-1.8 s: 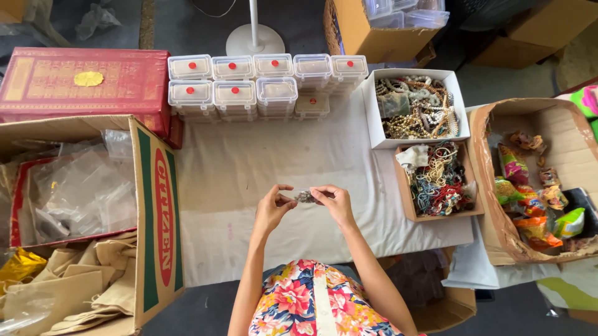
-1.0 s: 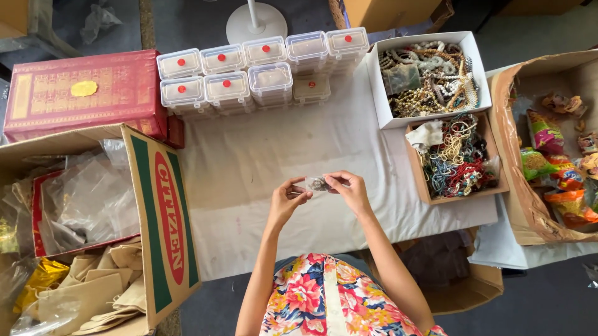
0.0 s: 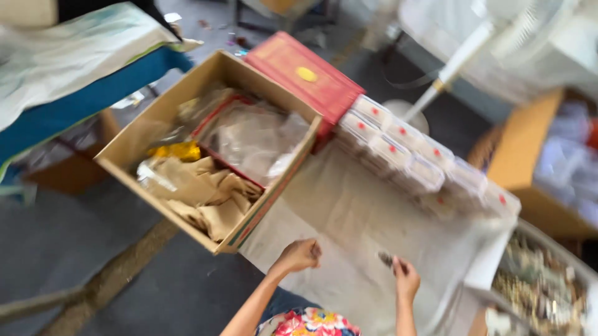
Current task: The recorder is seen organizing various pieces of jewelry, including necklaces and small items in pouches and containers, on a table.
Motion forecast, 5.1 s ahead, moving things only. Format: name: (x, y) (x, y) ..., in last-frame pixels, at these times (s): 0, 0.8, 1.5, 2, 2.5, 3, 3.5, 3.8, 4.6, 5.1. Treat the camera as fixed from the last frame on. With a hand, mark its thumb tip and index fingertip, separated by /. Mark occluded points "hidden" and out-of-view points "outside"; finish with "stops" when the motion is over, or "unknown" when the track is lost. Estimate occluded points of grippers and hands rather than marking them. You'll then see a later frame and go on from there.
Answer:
small clear plastic packet of metal jewelry: (386, 259) (386, 225) (386, 225) (386, 225) (386, 225) (386, 225) (386, 225) (386, 225) (381, 225) (378, 226)
beige cloth drawstring pouch: hidden (180, 167) (234, 142) (366, 209) (368, 231) (380, 240) (380, 232) (384, 236) (376, 227) (363, 218)
left hand: (318, 263)/(317, 253) (182, 161)/(177, 166) (231, 141)/(223, 137) (362, 186)/(356, 183) (361, 233)/(357, 219) (377, 233)/(371, 229) (373, 229)/(373, 227) (376, 233)/(384, 229) (369, 227)/(373, 224) (362, 217)/(364, 217)
right hand: (394, 258)/(397, 258) (416, 230)/(422, 232) unknown

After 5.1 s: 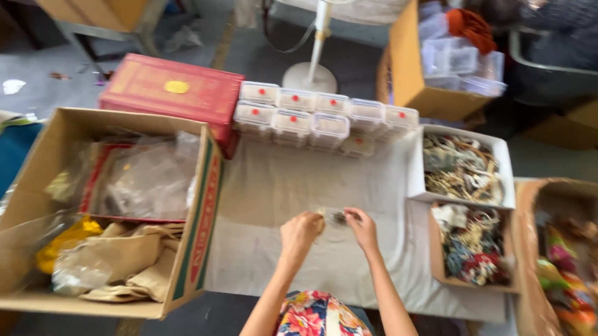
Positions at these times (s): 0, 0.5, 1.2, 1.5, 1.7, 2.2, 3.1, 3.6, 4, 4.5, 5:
small clear plastic packet of metal jewelry: (338, 217) (339, 216) (338, 222) (337, 223) (336, 226) (343, 229) (338, 232) (337, 225) (337, 224) hidden hidden
beige cloth drawstring pouch: (320, 219) (318, 220) (325, 211) (329, 213) (322, 212) (330, 210) (340, 207) (341, 213) (333, 206) (332, 212) (339, 213)
left hand: (319, 219)/(320, 218) (310, 220)/(312, 220) (327, 224)/(327, 209) (328, 224)/(331, 209) (328, 227)/(334, 212) (331, 229)/(342, 206) (334, 229)/(342, 209) (343, 229)/(333, 207) (334, 223)/(332, 210) (334, 224)/(330, 216) (331, 225)/(336, 215)
right hand: (348, 215)/(346, 210) (341, 218)/(345, 208) (339, 225)/(340, 220) (337, 228)/(338, 222) (336, 229)/(337, 224) (345, 227)/(351, 223) (346, 229)/(349, 220) (346, 225)/(352, 218) (343, 226)/(348, 211) (344, 225)/(343, 215) (349, 225)/(349, 222)

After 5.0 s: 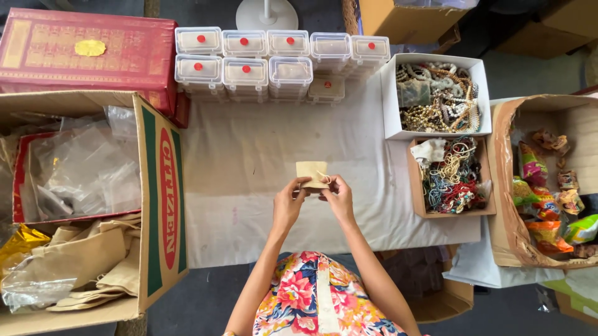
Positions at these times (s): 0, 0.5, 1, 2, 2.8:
beige cloth drawstring pouch: (312, 175) (309, 176) (314, 168) (315, 175) (322, 184)
left hand: (304, 189)/(308, 178) (304, 193)/(304, 182) (301, 177)/(304, 168) (294, 177)/(286, 161) (310, 178)/(313, 179)
right hand: (324, 185)/(324, 182) (324, 188)/(322, 183) (325, 172)/(325, 154) (324, 178)/(325, 177) (325, 190)/(324, 186)

